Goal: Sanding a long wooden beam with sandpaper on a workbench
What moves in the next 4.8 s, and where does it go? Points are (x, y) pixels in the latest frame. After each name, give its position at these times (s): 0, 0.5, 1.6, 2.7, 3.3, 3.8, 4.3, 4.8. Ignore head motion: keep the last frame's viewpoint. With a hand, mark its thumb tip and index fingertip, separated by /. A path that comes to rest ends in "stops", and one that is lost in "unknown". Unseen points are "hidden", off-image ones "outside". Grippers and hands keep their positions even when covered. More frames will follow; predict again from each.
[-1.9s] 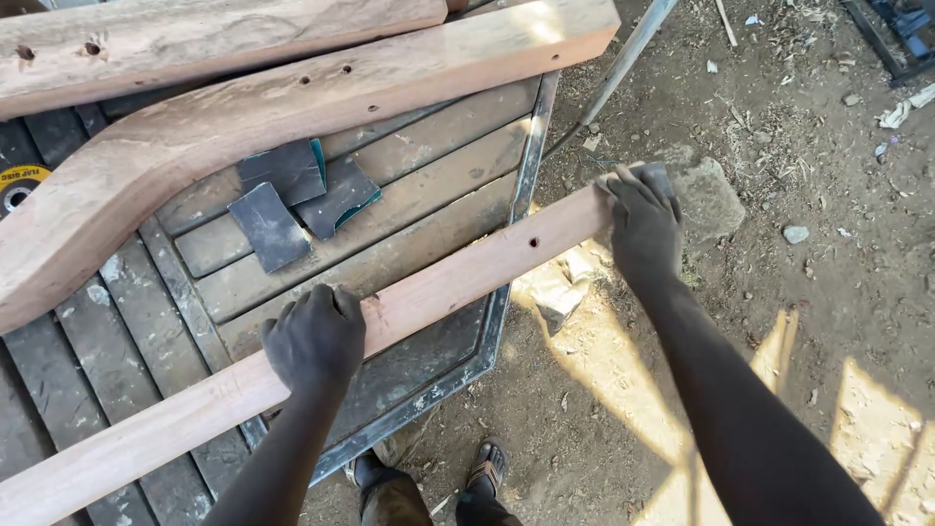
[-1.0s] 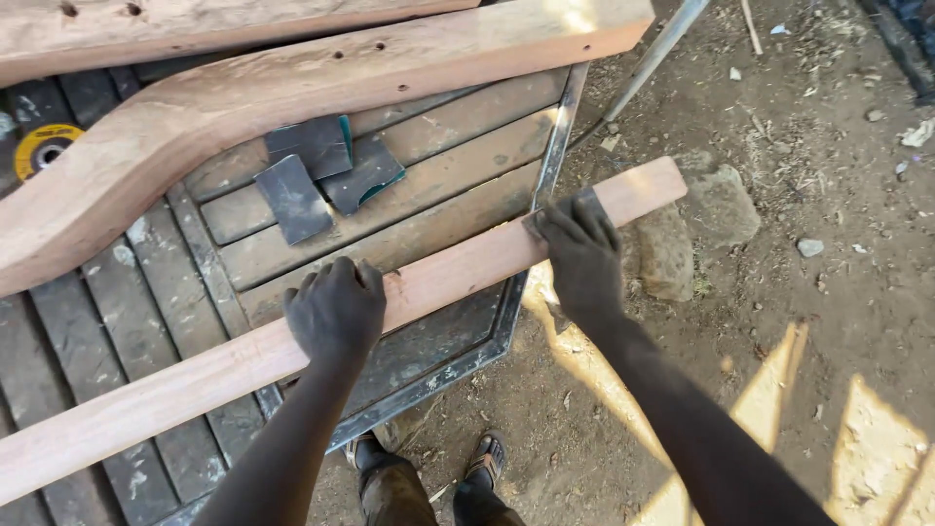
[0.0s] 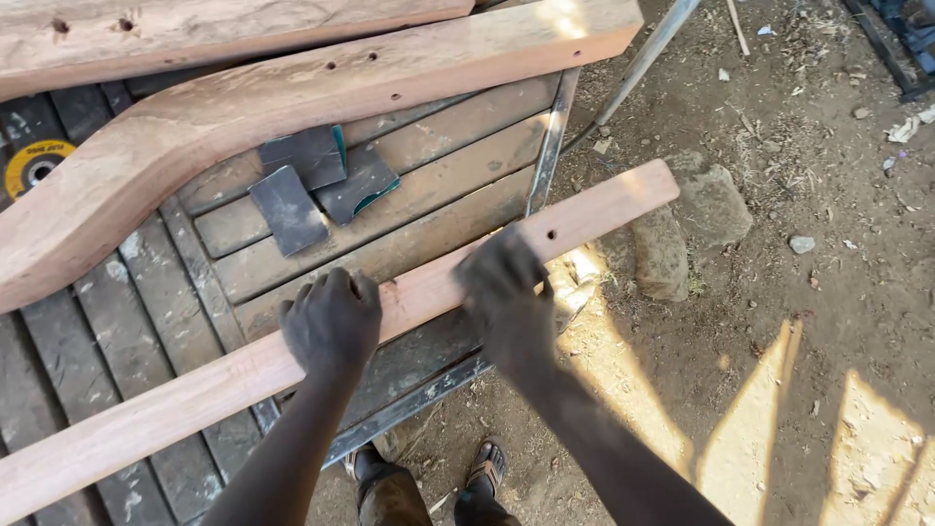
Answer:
long straight wooden beam: (348, 324) (362, 310) (380, 313) (384, 309) (393, 308) (411, 324) stops
dark sandpaper piece: (500, 256) (588, 218) (635, 229) (607, 221) (653, 271) (606, 274) (668, 270) (635, 279)
left hand: (359, 278)/(352, 301) (385, 266)/(377, 283) (479, 221)/(466, 239) (481, 216)/(465, 238) (497, 220)/(474, 243) (575, 231)/(533, 252) stops
right hand: (461, 301)/(460, 282) (562, 242)/(560, 217) (604, 254)/(603, 229) (588, 275)/(583, 239) (697, 264)/(696, 270) (650, 241)/(661, 256) (709, 240)/(718, 262) (677, 248)/(683, 272)

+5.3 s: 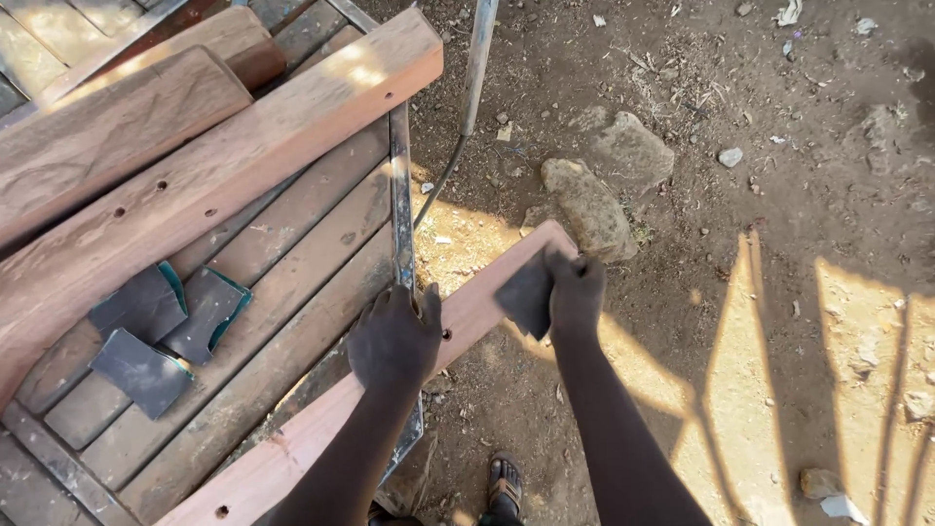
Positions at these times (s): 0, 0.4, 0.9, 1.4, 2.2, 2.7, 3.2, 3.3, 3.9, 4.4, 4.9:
dark sandpaper piece: (527, 294) (533, 291) (552, 289) (519, 320) (509, 316) (544, 267) (540, 269) (538, 267) (512, 295) (500, 291) (490, 315)
left hand: (436, 291)/(411, 322) (432, 293)/(408, 316) (433, 292)/(409, 314) (435, 291)/(412, 317) (430, 289)/(409, 314) (435, 292)/(411, 313) (432, 292)/(408, 316) (431, 293)/(410, 314) (427, 286)/(407, 307) (436, 377)/(381, 335) (419, 389)/(388, 351)
right hand: (549, 255)/(570, 269) (549, 232)/(563, 253) (575, 244)/(586, 264) (529, 269)/(543, 294) (534, 271)/(544, 297) (568, 222)/(591, 240) (554, 226)/(572, 227) (554, 228)/(567, 233) (521, 332)/(505, 275) (514, 328)/(502, 273) (506, 345)/(487, 290)

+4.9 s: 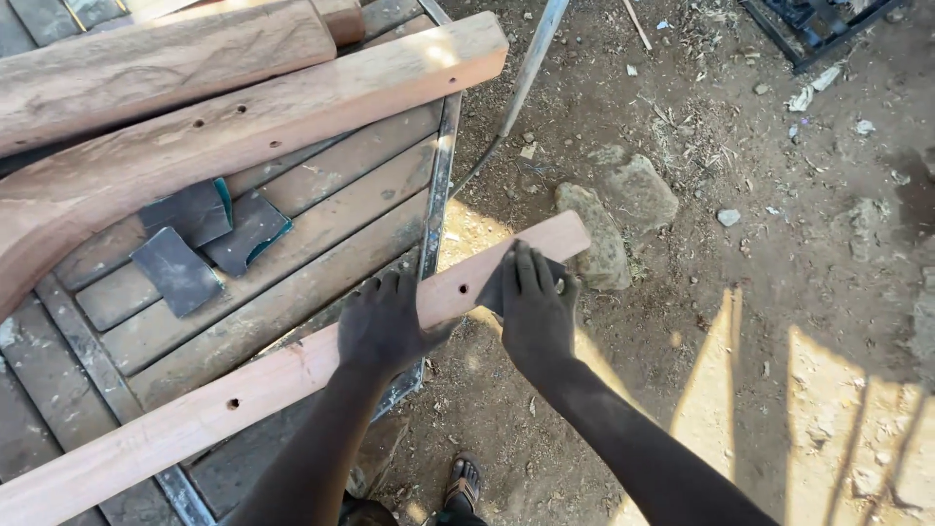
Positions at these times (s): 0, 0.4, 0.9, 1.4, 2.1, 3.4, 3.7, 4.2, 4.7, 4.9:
dark sandpaper piece: (505, 283) (506, 278) (546, 234) (555, 241) (562, 236) (562, 241) (484, 290) (582, 231) (565, 219) (562, 222)
left hand: (432, 333)/(411, 294) (451, 327)/(407, 289) (455, 324)/(406, 289) (454, 326)/(409, 290) (454, 324)/(409, 291) (455, 329)/(413, 287) (443, 328)/(410, 291) (458, 325)/(410, 288) stops
right hand: (513, 314)/(508, 260) (521, 298)/(503, 258) (546, 257)/(557, 223) (566, 260)/(564, 226) (569, 262)/(569, 247) (569, 263)/(565, 229) (502, 317)/(476, 300) (591, 265)/(590, 207) (570, 230)/(553, 221) (575, 252)/(571, 218)

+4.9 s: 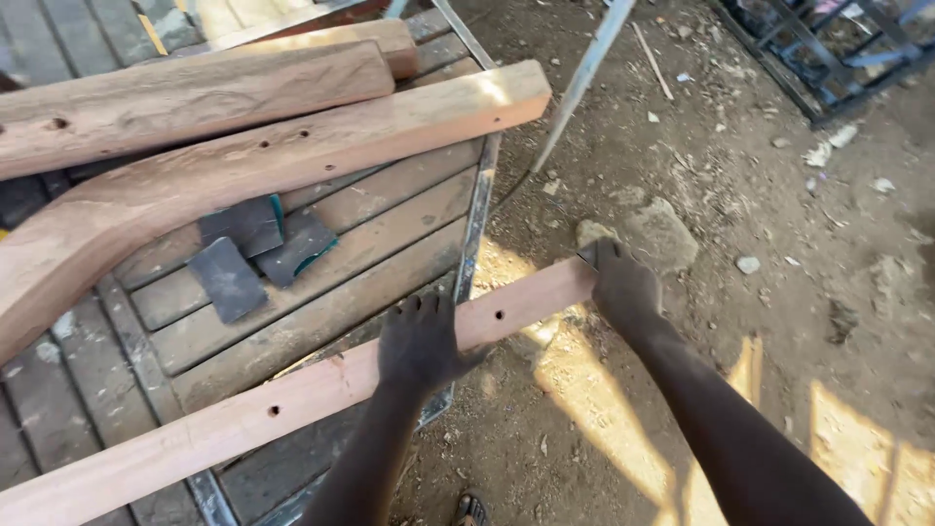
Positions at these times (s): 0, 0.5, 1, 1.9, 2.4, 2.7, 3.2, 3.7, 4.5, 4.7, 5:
long straight wooden beam: (337, 380) (340, 385) (335, 384) (311, 396) (316, 395) (318, 392) (320, 385) (318, 383) (307, 379) stops
dark sandpaper piece: (593, 254) (511, 305) (479, 310) (355, 390) (366, 409) (508, 335) (453, 356) (457, 363) (379, 359) (372, 380) (373, 360)
left hand: (490, 351)/(446, 309) (485, 351)/(442, 313) (440, 363)/(421, 320) (198, 426)/(181, 432) (197, 431)/(181, 431) (191, 431)/(179, 432) (194, 421)/(179, 427) (356, 402)/(322, 356) (336, 389)/(323, 346) (337, 401)/(324, 358) (332, 394)/(318, 348)
right hand: (606, 284)/(602, 250) (523, 324)/(496, 299) (496, 334)/(468, 289) (385, 402)/(348, 379) (371, 426)/(344, 399) (493, 346)/(481, 328) (474, 383)/(432, 356) (481, 387)/(439, 356) (362, 406)/(337, 363) (359, 457)/(345, 388) (336, 387)/(358, 382)

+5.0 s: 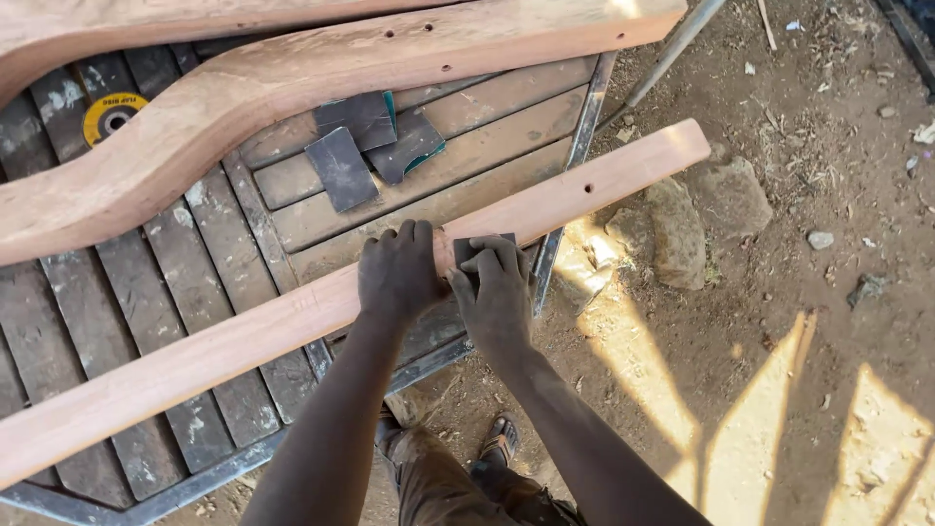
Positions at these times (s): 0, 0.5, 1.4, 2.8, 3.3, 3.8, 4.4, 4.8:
long straight wooden beam: (416, 267) (422, 251) (444, 235) stops
dark sandpaper piece: (484, 254) (500, 268) (455, 280) (466, 277) (474, 264) (470, 270) (467, 278) (473, 262)
left hand: (437, 282)/(426, 239) (453, 271)/(426, 233) (448, 209)/(423, 224) (446, 208)/(421, 226) stops
right hand: (448, 273)/(466, 273) (499, 241)/(525, 233) (479, 242)/(486, 260) (508, 245)/(500, 260) (515, 232)/(511, 247) (510, 238)/(508, 254) (509, 242)/(503, 257) (518, 229)/(513, 246)

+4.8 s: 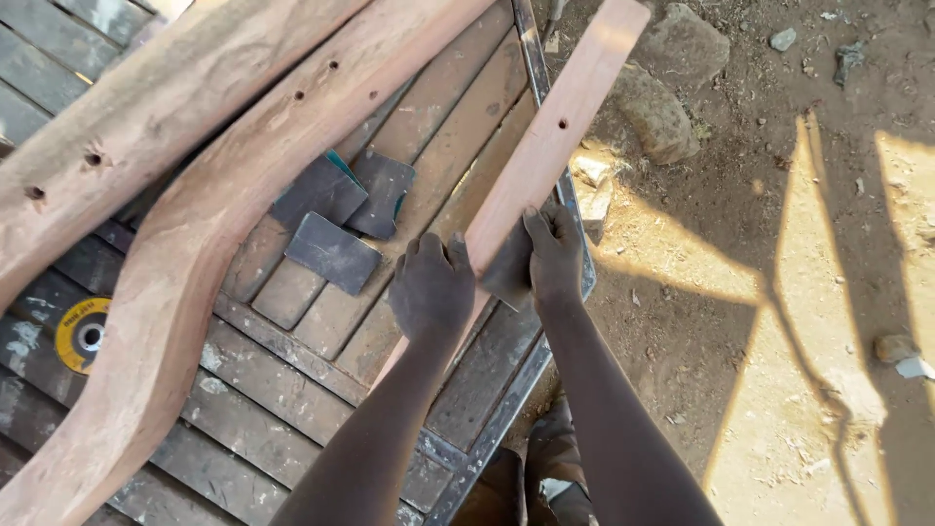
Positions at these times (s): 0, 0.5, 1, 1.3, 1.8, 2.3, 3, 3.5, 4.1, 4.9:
dark sandpaper piece: (510, 266) (505, 276) (510, 260) (526, 245) (540, 224) (516, 281) (626, 126) (658, 137) (538, 177) outside
left hand: (453, 234)/(444, 263) (457, 238)/(445, 264) (455, 241)/(446, 263) (455, 247)/(445, 265) (460, 237)/(443, 262) (454, 229)/(445, 259) (474, 245)/(450, 266) (470, 242)/(448, 269) (449, 229)/(441, 264) (506, 301)/(451, 260)
right hand: (535, 211)/(539, 230) (527, 223)/(531, 242) (530, 204)/(538, 223) (534, 191)/(546, 207) (544, 174)/(556, 185) (517, 227)/(547, 229) (637, 75)/(640, 111) (656, 126)/(657, 111) (532, 184)/(526, 181) (612, 26)/(602, 45)

